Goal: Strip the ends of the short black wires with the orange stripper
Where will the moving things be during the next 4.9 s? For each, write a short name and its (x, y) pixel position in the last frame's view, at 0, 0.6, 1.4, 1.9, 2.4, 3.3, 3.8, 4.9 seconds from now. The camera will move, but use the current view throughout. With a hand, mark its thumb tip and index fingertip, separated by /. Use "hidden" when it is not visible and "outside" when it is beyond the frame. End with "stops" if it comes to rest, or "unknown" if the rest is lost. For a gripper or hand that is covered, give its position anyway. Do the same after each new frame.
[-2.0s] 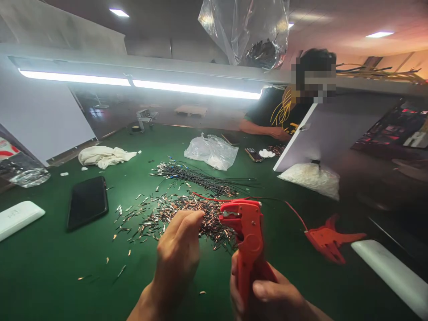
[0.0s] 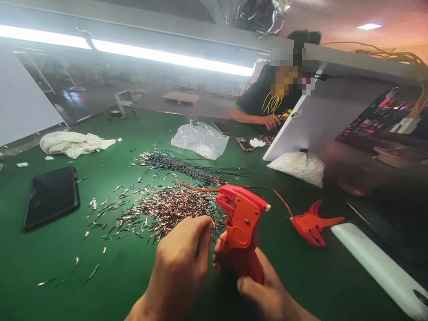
orange wire stripper: (241, 232) (233, 235) (232, 238) (233, 239) (243, 230) (246, 220) stops
short black wire: (213, 228) (215, 231) (217, 235) (218, 237) (196, 221) (204, 168) hidden hidden
left hand: (206, 228)/(213, 231) (215, 238)/(223, 249) (208, 237)/(218, 254) (211, 241)/(219, 257) (191, 221)/(194, 227) (206, 175)/(204, 170) (220, 171)/(220, 164) (204, 57)/(208, 67)
right hand: (234, 282)/(222, 251) (223, 267)/(219, 267) (226, 262)/(224, 278) (229, 260)/(223, 286) (246, 263)/(222, 258) (247, 240)/(229, 241) (247, 237)/(227, 236) (244, 238)/(226, 239)

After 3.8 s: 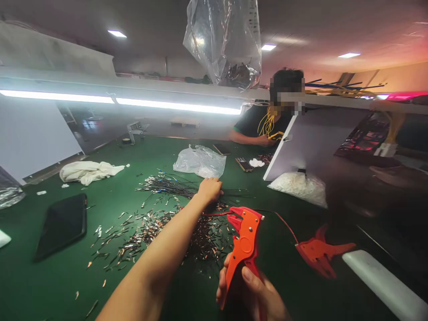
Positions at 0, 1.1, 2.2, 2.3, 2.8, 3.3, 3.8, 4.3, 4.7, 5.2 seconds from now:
orange wire stripper: (245, 244) (243, 246) (291, 226) (290, 226) (257, 240) (265, 232) (257, 240) (251, 245) (255, 239) (262, 240)
short black wire with blue tip: hidden (197, 148) (214, 181) (217, 191) (217, 198) (204, 208) (201, 225) (183, 217) (192, 218) (189, 223)
left hand: (222, 193)/(221, 186) (200, 106)/(204, 113) (223, 217)/(234, 235) (215, 227)/(224, 247) (219, 229)/(224, 244) (230, 228)/(227, 238) (238, 249)/(227, 260) (208, 224)/(205, 230) (222, 236)/(221, 233) (216, 231)/(219, 243)
right hand: (246, 267)/(227, 267) (243, 269)/(226, 270) (279, 252)/(266, 238) (286, 262)/(265, 246) (263, 285)/(237, 251) (272, 266)/(253, 264) (267, 281)/(242, 274) (261, 285)/(235, 277) (263, 276)/(238, 272) (264, 280)/(240, 264)

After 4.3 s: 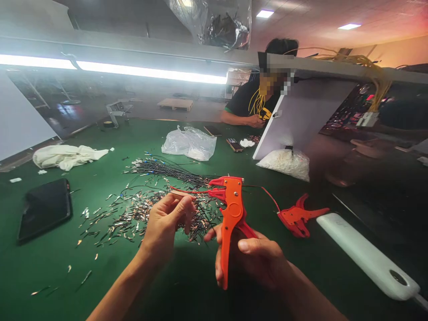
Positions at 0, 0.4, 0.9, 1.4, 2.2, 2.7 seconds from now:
orange wire stripper: (233, 212) (238, 207) (243, 207) (245, 211) (230, 234) (228, 234)
short black wire with blue tip: (167, 193) (176, 193) (173, 197) (174, 201) (135, 270) hidden
left hand: (192, 197)/(191, 203) (206, 207)/(207, 206) (201, 203)/(205, 214) (205, 208)/(207, 219) (181, 213)/(187, 216) (197, 222)/(195, 229)
right hand: (240, 244)/(218, 240) (243, 237)/(221, 236) (244, 240)/(222, 229) (246, 250)/(224, 237) (225, 292)/(207, 261) (223, 288)/(206, 270)

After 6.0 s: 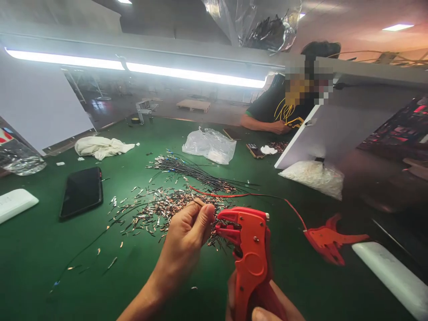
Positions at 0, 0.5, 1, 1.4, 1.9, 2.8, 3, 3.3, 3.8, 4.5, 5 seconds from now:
orange wire stripper: hidden (266, 245) (284, 218) (270, 217) (275, 220) (265, 214) (263, 212) (258, 208) (248, 207) (240, 209) (242, 206)
short black wire with blue tip: (107, 229) (110, 216) (189, 230) (180, 258) (197, 275) (194, 296) (195, 292) (227, 223) (217, 215) (196, 259) (195, 290)
left hand: (219, 204)/(208, 227) (209, 204)/(209, 217) (242, 231)/(246, 246) (232, 236)/(241, 233) (243, 246)/(254, 250) (235, 240)/(244, 250) (232, 236)/(241, 248) (232, 227)/(237, 240) (239, 221)/(238, 244) (235, 239)/(245, 259) (234, 242)/(242, 259)

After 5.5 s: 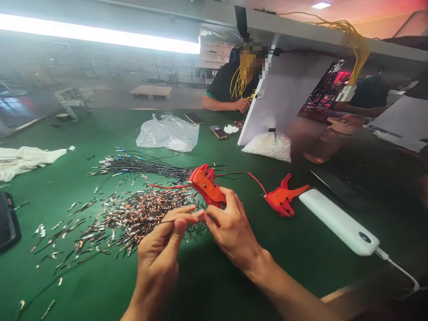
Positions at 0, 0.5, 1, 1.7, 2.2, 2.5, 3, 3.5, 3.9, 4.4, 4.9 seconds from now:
orange wire stripper: (209, 189) (204, 197) (216, 187) (222, 188) (234, 192) (227, 193) (218, 209) (211, 224) (207, 224) (204, 225) (209, 223)
short black wire with blue tip: (150, 227) (107, 229) (141, 301) (101, 277) (80, 284) (54, 290) (60, 287) (64, 286) (79, 280) (81, 280) (94, 276)
left hand: (184, 219)/(199, 222) (181, 214)/(192, 206) (221, 245)/(223, 244) (192, 225)/(202, 222) (173, 211)/(179, 204) (159, 214)/(166, 210) (164, 215)/(169, 215) (185, 229)/(186, 228) (184, 240)/(188, 237) (183, 236)/(187, 236) (186, 237)/(190, 241)
right hand: (206, 213)/(203, 218) (201, 228)/(191, 226) (215, 212)/(207, 208) (215, 212)/(210, 220) (236, 212)/(238, 185) (235, 216)/(223, 194) (214, 247)/(200, 225) (198, 265)/(193, 245) (189, 266)/(192, 262) (194, 249)/(199, 260) (198, 242)/(204, 260)

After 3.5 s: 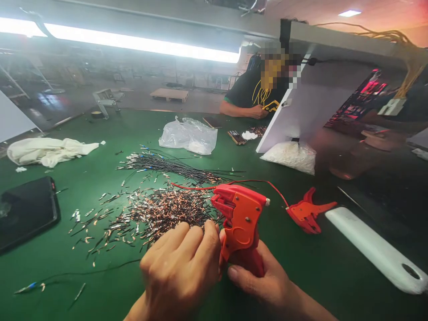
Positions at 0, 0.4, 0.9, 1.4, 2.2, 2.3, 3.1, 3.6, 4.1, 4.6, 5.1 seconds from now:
orange wire stripper: (241, 229) (237, 229) (232, 229) (235, 228) (248, 217) (250, 216) (246, 230) (244, 240) (243, 243) (241, 245) (240, 248)
short black wire with blue tip: (114, 267) (124, 264) (124, 265) (132, 263) (128, 257) (86, 262) (51, 258) (79, 239) (98, 224) (105, 226) (103, 226)
left hand: (216, 231)/(217, 230) (217, 241)/(218, 239) (214, 237)/(216, 237) (213, 239)/(217, 244) (221, 241)/(217, 256) (220, 245)/(217, 258) (191, 223)/(204, 230) (172, 206)/(182, 213) (179, 213)/(187, 224) (186, 217)/(192, 227) (182, 218)/(189, 230)
right hand: (232, 270)/(222, 248) (221, 268)/(220, 265) (225, 252)/(225, 264) (226, 246)/(228, 265) (233, 244)/(229, 241) (236, 247)/(229, 241) unknown

